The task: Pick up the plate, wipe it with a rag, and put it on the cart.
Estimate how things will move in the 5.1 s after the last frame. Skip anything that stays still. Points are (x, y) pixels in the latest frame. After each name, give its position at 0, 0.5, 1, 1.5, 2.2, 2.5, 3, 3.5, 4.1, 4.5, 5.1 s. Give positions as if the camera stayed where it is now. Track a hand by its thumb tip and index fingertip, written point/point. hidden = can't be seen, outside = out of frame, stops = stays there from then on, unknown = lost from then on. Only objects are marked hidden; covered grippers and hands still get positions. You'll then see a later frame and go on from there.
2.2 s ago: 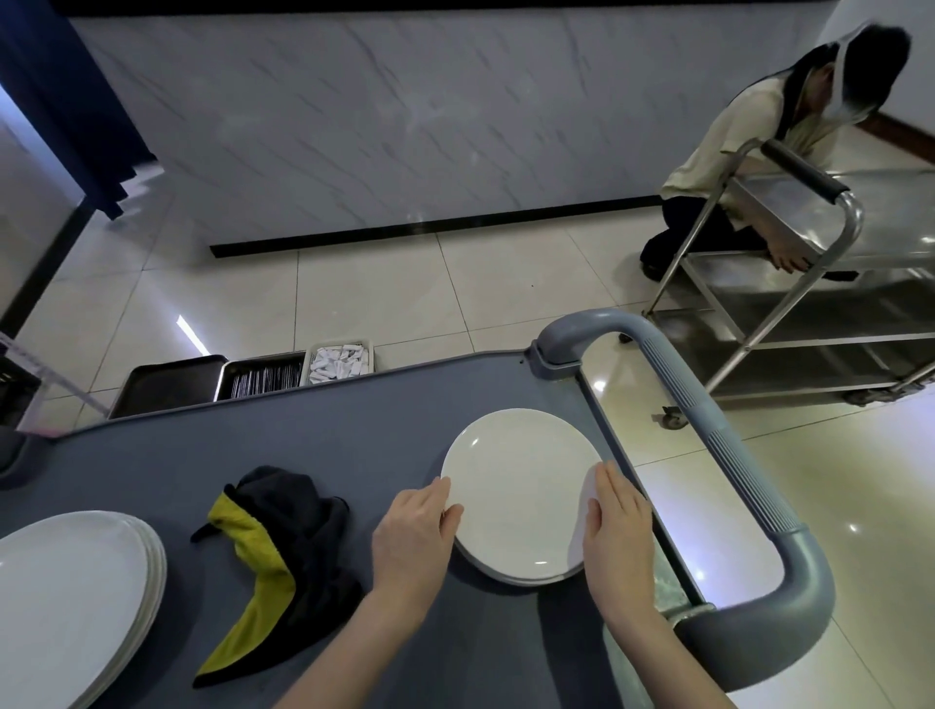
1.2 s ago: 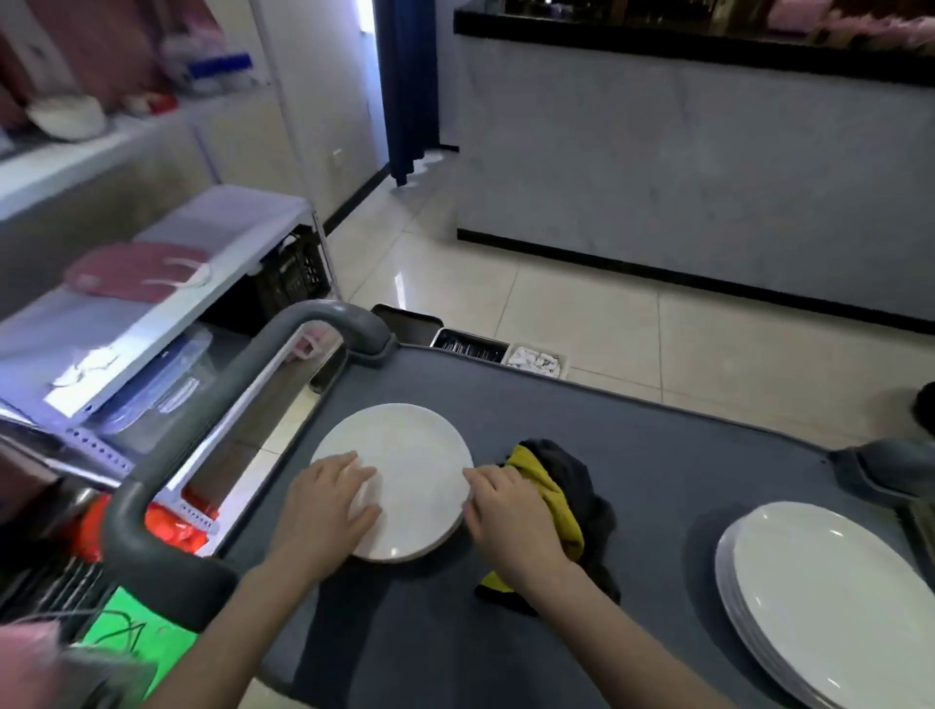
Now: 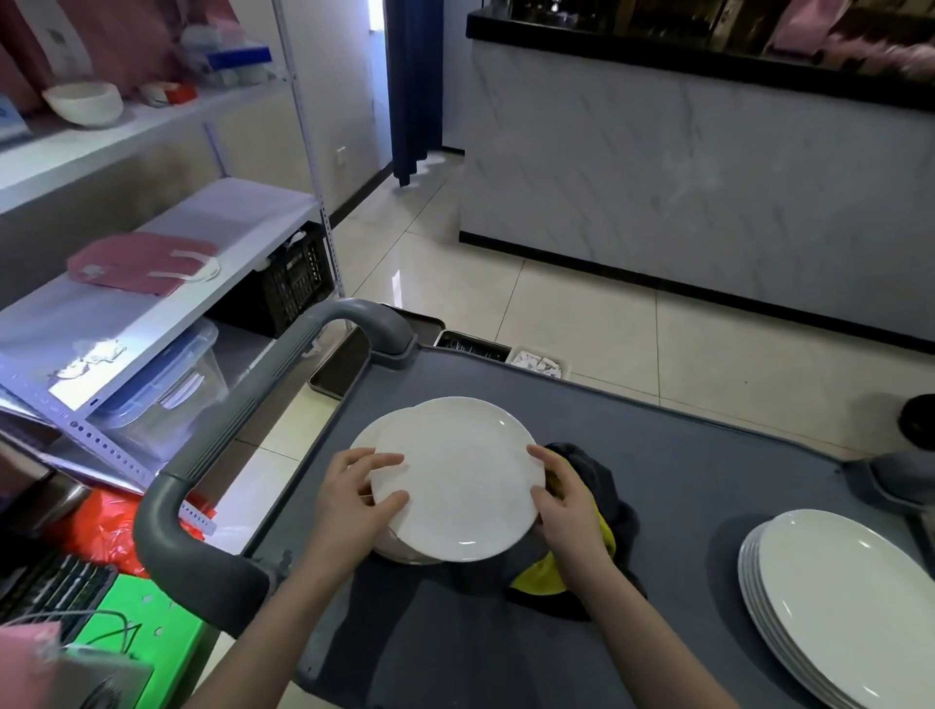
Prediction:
white round plate: (457, 478) (526, 487) (502, 503) (495, 516) (595, 480) (626, 501) (594, 491) (639, 533) (593, 507) (631, 512) (611, 504)
black and yellow rag: (576, 534) (576, 534) (576, 534) (579, 545) (671, 541) (645, 567) (641, 580) (651, 539) (613, 564) (603, 574) (608, 580)
left hand: (405, 495)/(405, 461) (456, 492)/(461, 452) (440, 516)/(438, 472) (434, 528)/(426, 481) (523, 480)/(497, 421) (548, 493)/(532, 426) (521, 486)/(498, 427) (566, 522)/(544, 442) (518, 492)/(504, 439) (557, 495)/(542, 437) (537, 490)/(518, 431)
right hand: (536, 493)/(525, 450) (600, 500)/(597, 460) (602, 486)/(601, 464) (571, 505)/(576, 513) (649, 547)/(628, 517) (609, 553)/(582, 497) (619, 579)/(593, 521) (608, 494)/(604, 440) (613, 579)/(586, 543) (568, 525)/(557, 461) (573, 586)/(545, 524)

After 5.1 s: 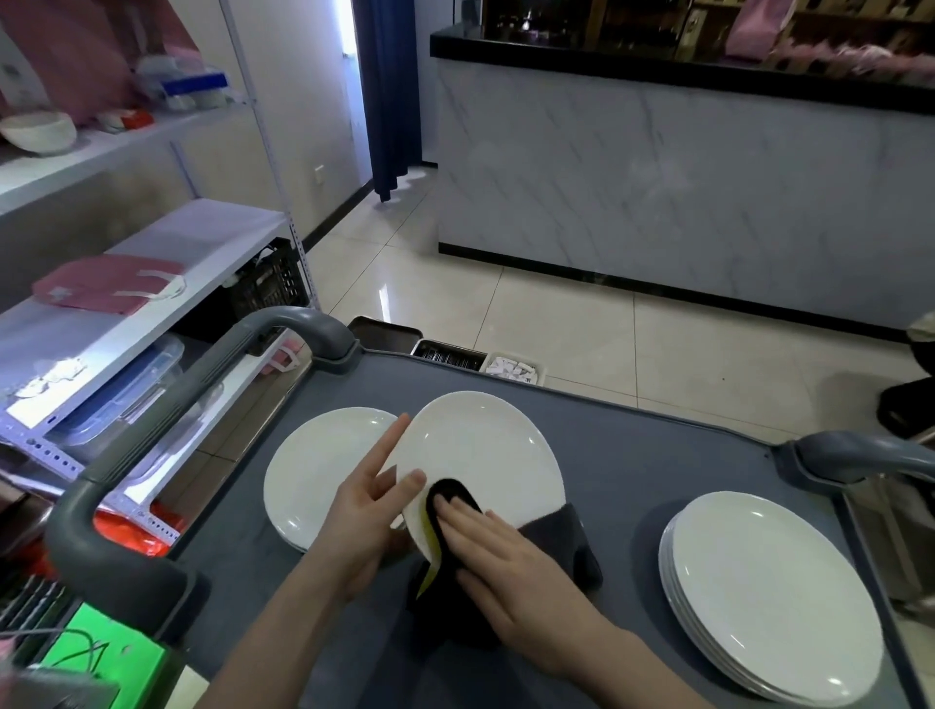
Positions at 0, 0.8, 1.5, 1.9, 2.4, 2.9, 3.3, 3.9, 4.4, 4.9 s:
white round plate: (479, 482) (472, 484) (490, 481) (484, 481) (482, 484) (464, 464) (490, 497) (483, 493) (490, 505) (492, 519)
black and yellow rag: (497, 560) (522, 516) (502, 546) (505, 539) (529, 541) (525, 558) (536, 517) (540, 541) (555, 550) (536, 563)
left hand: (426, 475)/(412, 420) (424, 474)/(417, 419) (437, 464)/(433, 416) (442, 477)/(429, 422) (438, 473)/(430, 408) (410, 459)/(400, 403) (449, 480)/(445, 420) (429, 493)/(426, 420) (429, 489)/(450, 434) (460, 487)/(492, 460)
right hand: (456, 566)/(430, 508) (444, 562)/(418, 505) (440, 517)/(426, 456) (436, 508)/(428, 446) (517, 494)/(522, 440) (471, 577)/(449, 517) (487, 471)/(487, 415) (531, 504)/(528, 449) (564, 478)/(563, 429) (547, 489)/(527, 463)

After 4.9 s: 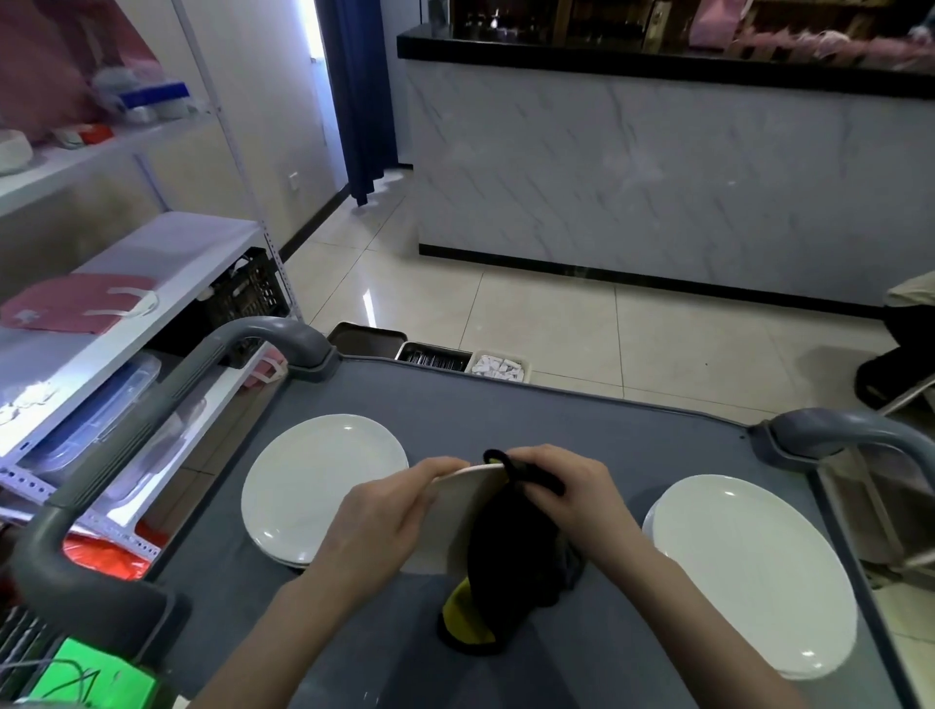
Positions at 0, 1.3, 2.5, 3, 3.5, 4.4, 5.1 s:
white round plate: (467, 517) (474, 495) (465, 510) (467, 514) (469, 506) stops
left hand: (433, 488)/(463, 459) (443, 466)/(447, 463) (456, 473)/(461, 470) (483, 480)/(477, 482) (445, 469)/(448, 474) (435, 473)/(444, 463) (416, 476)/(424, 479)
right hand: (522, 485)/(501, 459) (556, 481)/(531, 450) (536, 484)/(511, 456) (519, 487)/(492, 464) (538, 484)/(511, 457) (556, 486)/(532, 451) (562, 486)/(539, 455)

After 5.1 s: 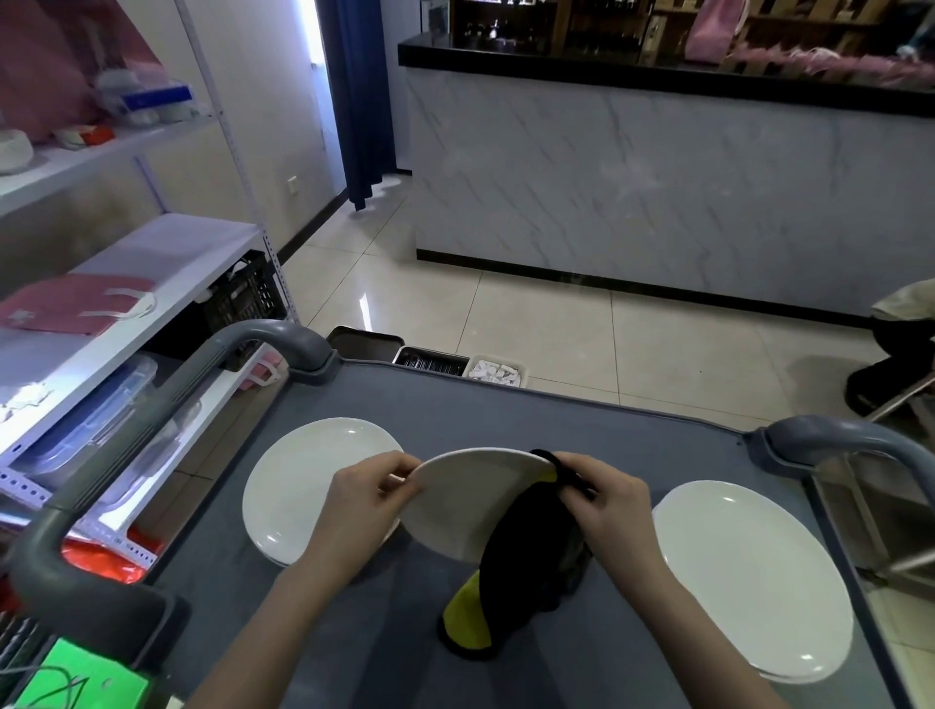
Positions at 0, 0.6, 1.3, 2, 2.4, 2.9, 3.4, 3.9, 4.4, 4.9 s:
white round plate: (476, 504) (478, 505) (475, 503) (473, 509) (474, 503) (468, 499) (459, 503) (462, 488) (422, 502) (429, 507)
black and yellow rag: (523, 558) (524, 556) (522, 557) (513, 562) (522, 557) (512, 566) (509, 571) (497, 533) (497, 545) (493, 547)
left hand: (420, 480)/(429, 482) (423, 487)/(433, 479) (426, 474)/(430, 474) (457, 471)/(460, 474) (424, 475)/(430, 475) (417, 451)/(415, 452) (424, 503)/(424, 461) (428, 506)/(419, 440) (381, 518)/(372, 450) (395, 519)/(385, 435)
right hand: (565, 490)/(542, 459) (561, 486)/(539, 454) (558, 489)/(534, 456) (537, 494)/(507, 465) (560, 488)/(535, 456) (553, 496)/(528, 466) (551, 557)/(513, 521) (457, 508)/(420, 461) (458, 560)/(422, 509) (470, 457)/(453, 411)

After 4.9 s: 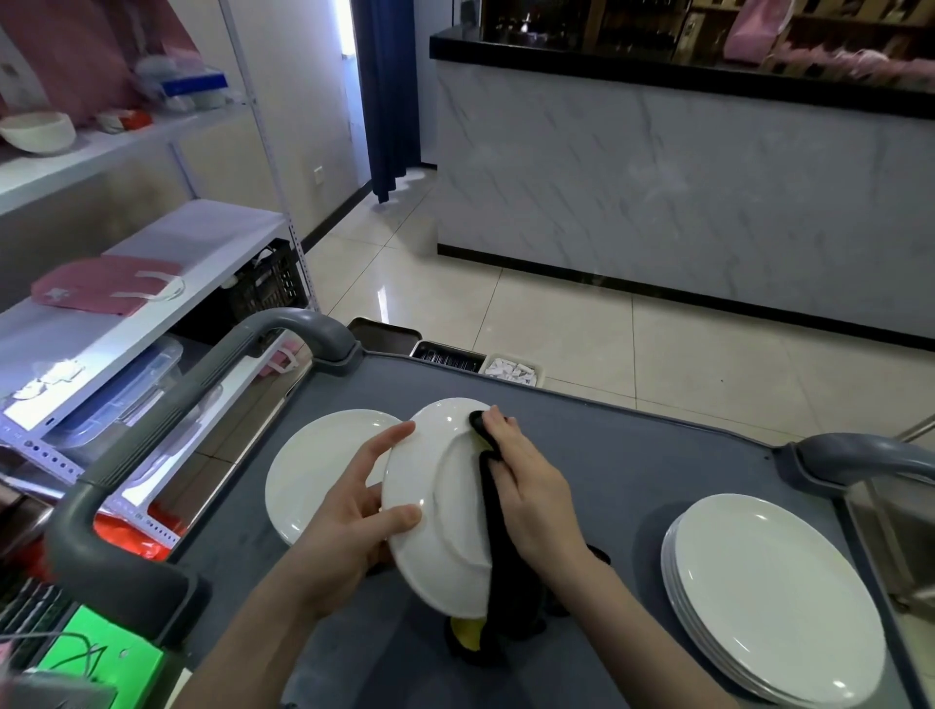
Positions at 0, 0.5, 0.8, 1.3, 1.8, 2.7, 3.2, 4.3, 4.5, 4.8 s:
white round plate: (454, 506) (454, 508) (432, 475) (432, 454) (452, 463) (612, 501) (747, 575) (775, 593) (774, 592) (771, 580)
black and yellow rag: (511, 548) (529, 555) (518, 572) (507, 580) (510, 567) stops
left hand: (420, 516)/(413, 430) (417, 523)/(393, 431) (386, 482)/(375, 423) (387, 458)/(371, 404) (392, 451)/(389, 422) (519, 482)/(532, 454) (649, 527)/(670, 499) (681, 551)/(686, 523) (682, 553)/(689, 524) (640, 528)/(649, 505)
right hand: (496, 458)/(481, 410) (514, 464)/(492, 420) (491, 542)/(469, 484) (526, 549)/(499, 490) (539, 488)/(527, 458) (706, 515)/(711, 488) (850, 634)/(854, 588) (886, 652)/(863, 618) (884, 654)/(867, 633) (823, 592)/(829, 558)

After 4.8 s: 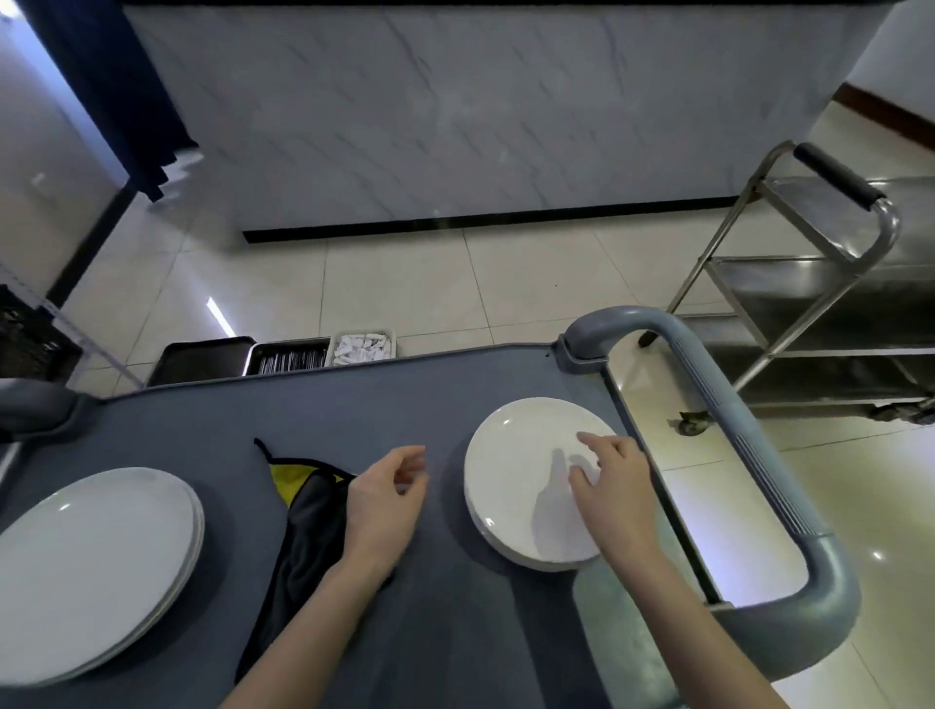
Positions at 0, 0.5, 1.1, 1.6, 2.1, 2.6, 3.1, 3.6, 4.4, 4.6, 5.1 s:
white round plate: (80, 575) (80, 575) (123, 558) (124, 558) (175, 533) (212, 505) (163, 535) (160, 534) (236, 481) (234, 503) (213, 528)
black and yellow rag: (310, 553) (310, 553) (310, 553) (310, 553) (310, 553) (310, 553) (310, 553) (300, 555) (222, 564) (251, 535) (201, 574)
left hand: (422, 475)/(425, 450) (142, 560)/(153, 537) outside outside (70, 615)/(47, 558) (140, 571)/(110, 527) (92, 597)/(42, 550) (78, 599)/outside (136, 530)/(75, 473) (129, 545)/(70, 485) (98, 564)/(39, 513)
right hand: (577, 464)/(580, 432) (291, 508)/(277, 490) (169, 547)/(167, 509) (166, 554)/(158, 517) (225, 528)/(202, 485) (266, 502)/(251, 459) (281, 465)/(286, 437) (284, 432)/(297, 449) (187, 574)/(183, 503) (218, 479)/(229, 418) (163, 670)/(118, 618)

